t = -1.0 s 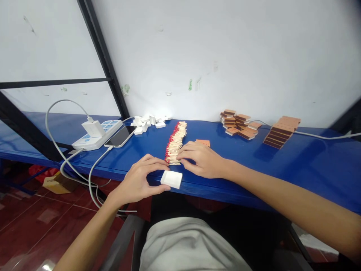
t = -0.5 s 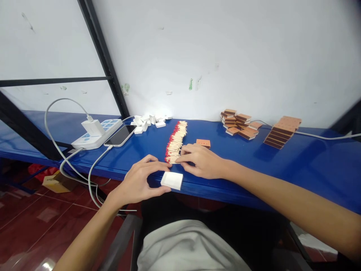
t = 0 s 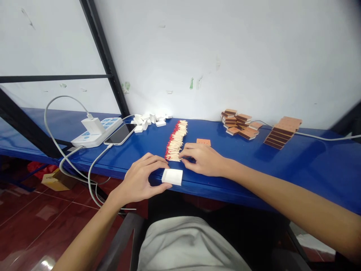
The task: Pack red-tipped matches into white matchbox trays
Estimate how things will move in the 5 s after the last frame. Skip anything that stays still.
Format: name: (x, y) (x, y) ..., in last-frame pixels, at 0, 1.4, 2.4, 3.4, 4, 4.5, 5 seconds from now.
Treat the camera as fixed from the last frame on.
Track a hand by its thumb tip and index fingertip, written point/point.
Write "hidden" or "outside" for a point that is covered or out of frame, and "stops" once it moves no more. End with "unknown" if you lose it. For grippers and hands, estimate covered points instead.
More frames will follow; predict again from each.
white matchbox tray: (172, 177) (183, 172) (184, 173) (191, 168) stops
left hand: (172, 184)/(169, 172) (174, 180)/(170, 160) (165, 170)/(166, 167) (166, 170)/(168, 165) (167, 172)/(169, 168) (166, 171)/(167, 165) (166, 169)/(166, 163)
right hand: (184, 160)/(180, 161) (181, 177)/(174, 162) (182, 182)/(174, 165) (193, 175)/(186, 167) (191, 171)/(183, 164) (187, 173)/(176, 163) (184, 176)/(177, 165)

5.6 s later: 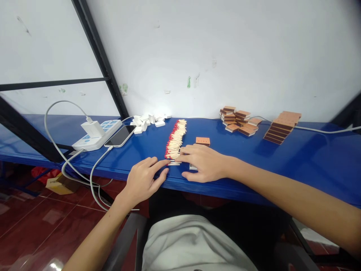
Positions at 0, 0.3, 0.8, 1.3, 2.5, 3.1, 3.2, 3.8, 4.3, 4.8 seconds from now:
left hand: (167, 169)/(169, 163) (165, 167)/(167, 161) (159, 179)/(165, 185) (159, 163)/(165, 172) (166, 166)/(170, 159) (166, 166)/(169, 160) (166, 166)/(169, 160) (169, 167)/(171, 162) stops
right hand: (182, 175)/(178, 164) (182, 175)/(175, 163) (182, 175)/(176, 164) (182, 175)/(175, 163) (183, 168)/(178, 161) (183, 170)/(177, 165) (183, 171)/(178, 165) (183, 172)/(174, 161) (183, 170)/(178, 164) (183, 166)/(179, 161)

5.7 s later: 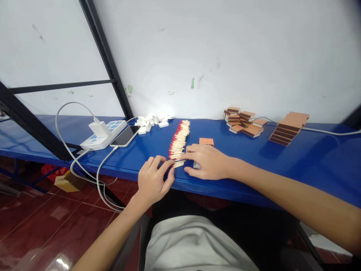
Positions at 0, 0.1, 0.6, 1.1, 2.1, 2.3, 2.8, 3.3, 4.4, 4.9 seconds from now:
right hand: (186, 169)/(180, 162) (186, 169)/(180, 162) (185, 170)/(180, 163) (185, 169)/(181, 161) (185, 169)/(178, 161) (185, 169)/(178, 161) (186, 170)/(179, 161) (187, 169)/(176, 160) (194, 165)/(183, 158) (184, 167)/(181, 166)

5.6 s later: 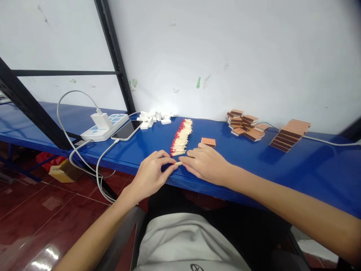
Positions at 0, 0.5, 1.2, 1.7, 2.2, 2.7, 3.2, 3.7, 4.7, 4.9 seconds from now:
small bunch of red-tipped matches: (179, 163) (178, 163) (192, 151) (201, 157) (200, 158) (199, 161) (195, 162) stops
left hand: (177, 165)/(178, 165) (172, 164)/(171, 166) (186, 155)/(183, 156) (194, 158)/(192, 161) (193, 157)/(190, 158) (191, 163)/(193, 162) (192, 166)/(191, 164) (193, 167)/(193, 163) stops
right hand: (184, 163)/(187, 164) (183, 163)/(187, 165) (196, 153)/(199, 156) (209, 159)/(210, 164) (206, 162)/(208, 166) (207, 163)/(208, 166) (200, 165)/(202, 168) (201, 166)/(202, 170) (201, 165)/(200, 166) (204, 166)/(201, 166)

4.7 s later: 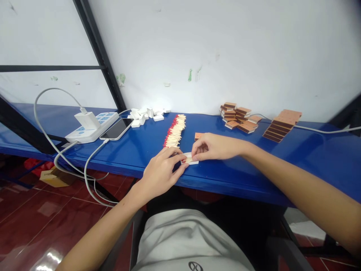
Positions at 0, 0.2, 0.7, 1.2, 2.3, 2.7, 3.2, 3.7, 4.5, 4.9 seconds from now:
left hand: (187, 164)/(188, 159) (187, 164)/(188, 158) (187, 165)/(189, 159) (187, 165)/(188, 162) (167, 163)/(168, 158) (167, 163)/(169, 158) (167, 162)/(167, 154) stops
right hand: (195, 161)/(193, 162) (197, 163)/(195, 163) (192, 159)/(192, 161) (194, 161)/(192, 165) (190, 163)/(189, 156) (188, 162)/(187, 152) (181, 170)/(171, 154) (182, 171)/(172, 157) stops

